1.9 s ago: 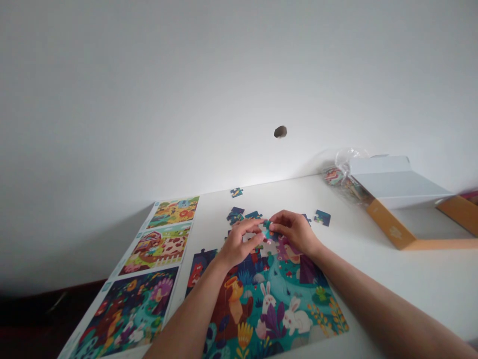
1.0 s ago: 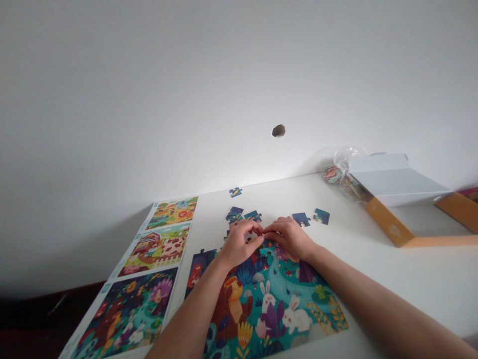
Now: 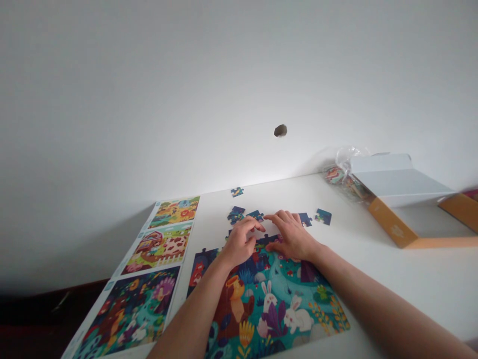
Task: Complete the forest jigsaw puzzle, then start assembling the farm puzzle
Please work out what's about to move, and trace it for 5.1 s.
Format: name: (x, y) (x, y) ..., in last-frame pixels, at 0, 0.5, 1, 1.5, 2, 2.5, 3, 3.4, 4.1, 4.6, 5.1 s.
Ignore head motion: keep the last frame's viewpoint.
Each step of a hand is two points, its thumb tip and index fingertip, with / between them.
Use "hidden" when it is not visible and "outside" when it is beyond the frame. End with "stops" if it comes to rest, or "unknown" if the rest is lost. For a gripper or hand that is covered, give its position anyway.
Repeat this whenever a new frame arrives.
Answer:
left hand: (251, 239)/(263, 234) (256, 240)/(268, 233) (255, 266)/(260, 249) (235, 296)/(231, 263) (233, 300)/(231, 264) (235, 307)/(233, 269) (237, 310)/(233, 269) (248, 300)/(249, 263) (257, 298)/(258, 261) unknown
right hand: (267, 249)/(265, 218) (264, 239)/(266, 218) (266, 256)/(263, 250) (285, 278)/(285, 248) (292, 276)/(291, 249) (287, 283)/(285, 253) (287, 285)/(284, 253) (262, 287)/(260, 253) (287, 312)/(283, 270) (306, 319)/(302, 279) (307, 313)/(300, 275)

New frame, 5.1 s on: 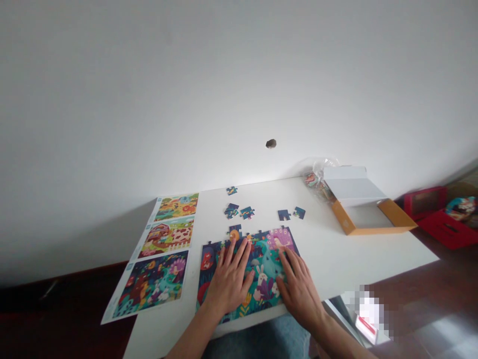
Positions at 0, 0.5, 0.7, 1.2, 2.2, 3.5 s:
blue jigsaw piece with green leaves: (300, 212) (300, 212) (300, 212) (297, 214) (254, 219) (266, 209)
left hand: (252, 271)/(253, 246) (252, 271)/(255, 248) (252, 271)/(255, 248) (257, 271)/(260, 247) (231, 218)/(231, 211) (231, 218)/(232, 213)
right hand: (282, 278)/(279, 254) (284, 270)/(282, 248) (308, 236)/(311, 225) (296, 217)/(302, 211) (254, 218)/(253, 216) (270, 205)/(270, 206)

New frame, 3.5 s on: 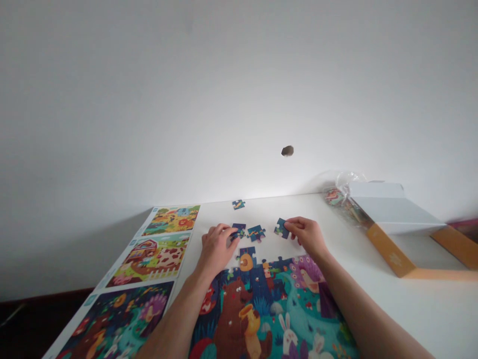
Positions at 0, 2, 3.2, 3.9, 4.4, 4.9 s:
blue jigsaw piece with green leaves: (282, 228) hidden hidden (310, 246) stops
teal jigsaw piece with multicolored pattern: (256, 233) (256, 233) (256, 233) (264, 238) (269, 236) (277, 234)
left hand: (237, 238)/(238, 232) (236, 237)/(238, 232) (236, 237)/(237, 229) (232, 237)/(234, 224) (226, 235)/(228, 224) (232, 239)/(236, 228)

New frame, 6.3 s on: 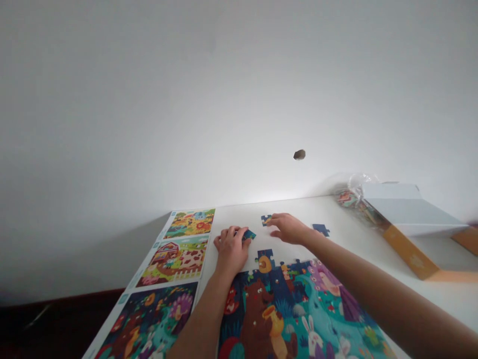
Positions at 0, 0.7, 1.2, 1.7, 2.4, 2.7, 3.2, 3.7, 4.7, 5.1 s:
navy jigsaw piece with orange back: (321, 230) (321, 230) (321, 230) (321, 230) (321, 230) (321, 230) (321, 230) (321, 230) (317, 228) (311, 226)
teal jigsaw piece with yellow markings: (267, 219) (281, 229) stops
blue and turquoise jigsaw piece: (249, 235) (253, 236) (277, 239) (283, 248) (292, 237) (294, 230) (296, 229) (294, 232) (284, 241) (273, 234)
dark navy jigsaw piece: hidden hidden hidden (231, 252) (231, 252) (236, 252) (236, 250) (242, 248) hidden hidden
left hand: (247, 239)/(248, 229) (248, 242)/(245, 233) (261, 239)/(258, 240) (263, 249)/(271, 247) (257, 248)/(266, 244) (225, 246)/(235, 239) (237, 250)/(244, 241) (244, 247)/(253, 241) (263, 255)/(270, 248) (257, 250)/(268, 241)
right hand: (272, 234)/(266, 228) (301, 223)/(296, 222) (283, 242)/(280, 239) (282, 250)/(277, 243) (291, 235)/(287, 234) (298, 229)/(297, 227) (294, 236)/(294, 226) (289, 237)/(290, 231) (322, 235)/(316, 221) (316, 229)/(312, 226)

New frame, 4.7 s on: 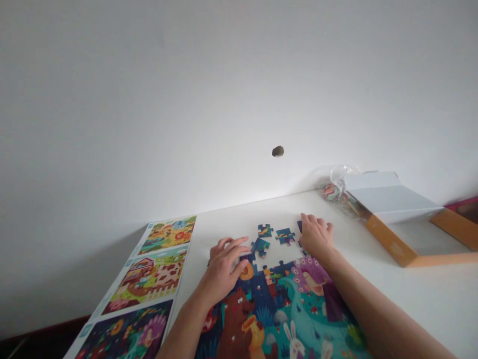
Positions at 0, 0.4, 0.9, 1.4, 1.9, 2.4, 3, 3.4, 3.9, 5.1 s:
navy jigsaw piece with orange back: (301, 225) (295, 225) (263, 244) (260, 252) (293, 219) stops
teal jigsaw piece with yellow markings: (264, 230) (264, 230) (264, 230) (264, 230) (264, 230) (265, 231) (265, 235) (266, 235) (266, 245) (262, 257)
blue and turquoise jigsaw piece: (261, 246) (248, 240) (231, 237) stops
left hand: (245, 261)/(253, 252) (239, 256)/(251, 245) (242, 255)/(249, 247) (248, 259)/(253, 247) (234, 251)/(241, 246) (233, 252)/(241, 248) (242, 259)/(249, 255) stops
right hand: (307, 232)/(300, 218) (301, 227)/(297, 223) (269, 244)/(268, 241) (263, 253)/(262, 246) (299, 221)/(292, 217) (272, 245)/(265, 233) (273, 240)/(270, 237) (271, 240)/(268, 237) (272, 244)/(264, 239) (266, 267)/(258, 260)

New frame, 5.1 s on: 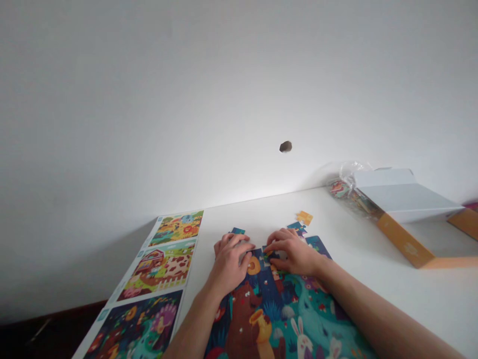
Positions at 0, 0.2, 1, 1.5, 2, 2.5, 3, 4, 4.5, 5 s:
teal jigsaw piece with yellow markings: (269, 252) (269, 253) (270, 254) (269, 254) (269, 253) (270, 254) (271, 253) (277, 250) (287, 229) (300, 216)
left hand: (247, 253)/(256, 249) (247, 252)/(255, 249) (247, 253)/(259, 252) (244, 257)/(261, 261) (246, 257)/(261, 263) (245, 257)/(261, 262) (243, 258)/(262, 263) (241, 257)/(259, 258) (232, 252)/(250, 243) (223, 251)/(240, 242)
right hand: (273, 262)/(264, 255) (274, 264)/(263, 258) (270, 260)/(266, 256) (269, 260)/(267, 257) (270, 254)/(267, 246) (270, 258)/(269, 246) (271, 257)/(269, 247) (281, 248)/(275, 246) (291, 223)/(287, 223) (305, 208)/(303, 207)

